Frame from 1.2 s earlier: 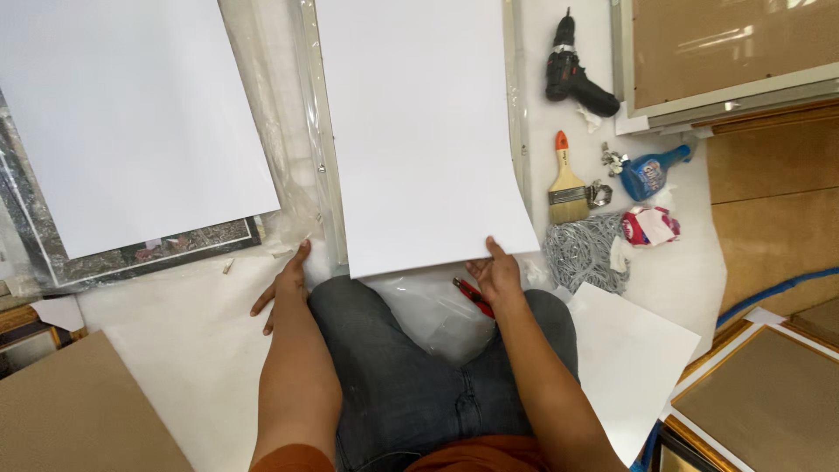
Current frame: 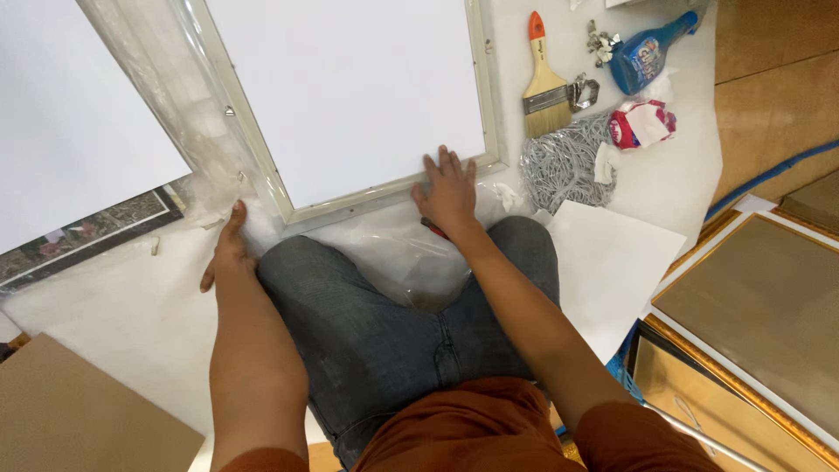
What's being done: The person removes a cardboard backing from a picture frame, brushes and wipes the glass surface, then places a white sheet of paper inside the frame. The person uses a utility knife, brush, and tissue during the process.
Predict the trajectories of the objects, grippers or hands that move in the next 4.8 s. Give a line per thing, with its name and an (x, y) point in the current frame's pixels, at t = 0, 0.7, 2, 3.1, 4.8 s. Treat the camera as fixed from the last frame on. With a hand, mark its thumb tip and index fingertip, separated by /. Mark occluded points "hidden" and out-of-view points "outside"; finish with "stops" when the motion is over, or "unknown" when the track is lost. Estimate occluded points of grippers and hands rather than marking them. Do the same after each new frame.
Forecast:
white paper sheet: (357, 79) (351, 28) (363, 100) stops
red utility knife: (434, 228) (434, 228) (434, 228) (431, 220) (534, 229)
left hand: (239, 203)/(208, 283) (240, 200)/(205, 284) (250, 214)/(211, 257) (422, 309)/(405, 257) unknown
right hand: (415, 190)/(429, 154) (377, 88)/(422, 42) (511, 243)/(526, 221) (442, 231)/(444, 222) (524, 238)/(536, 229)

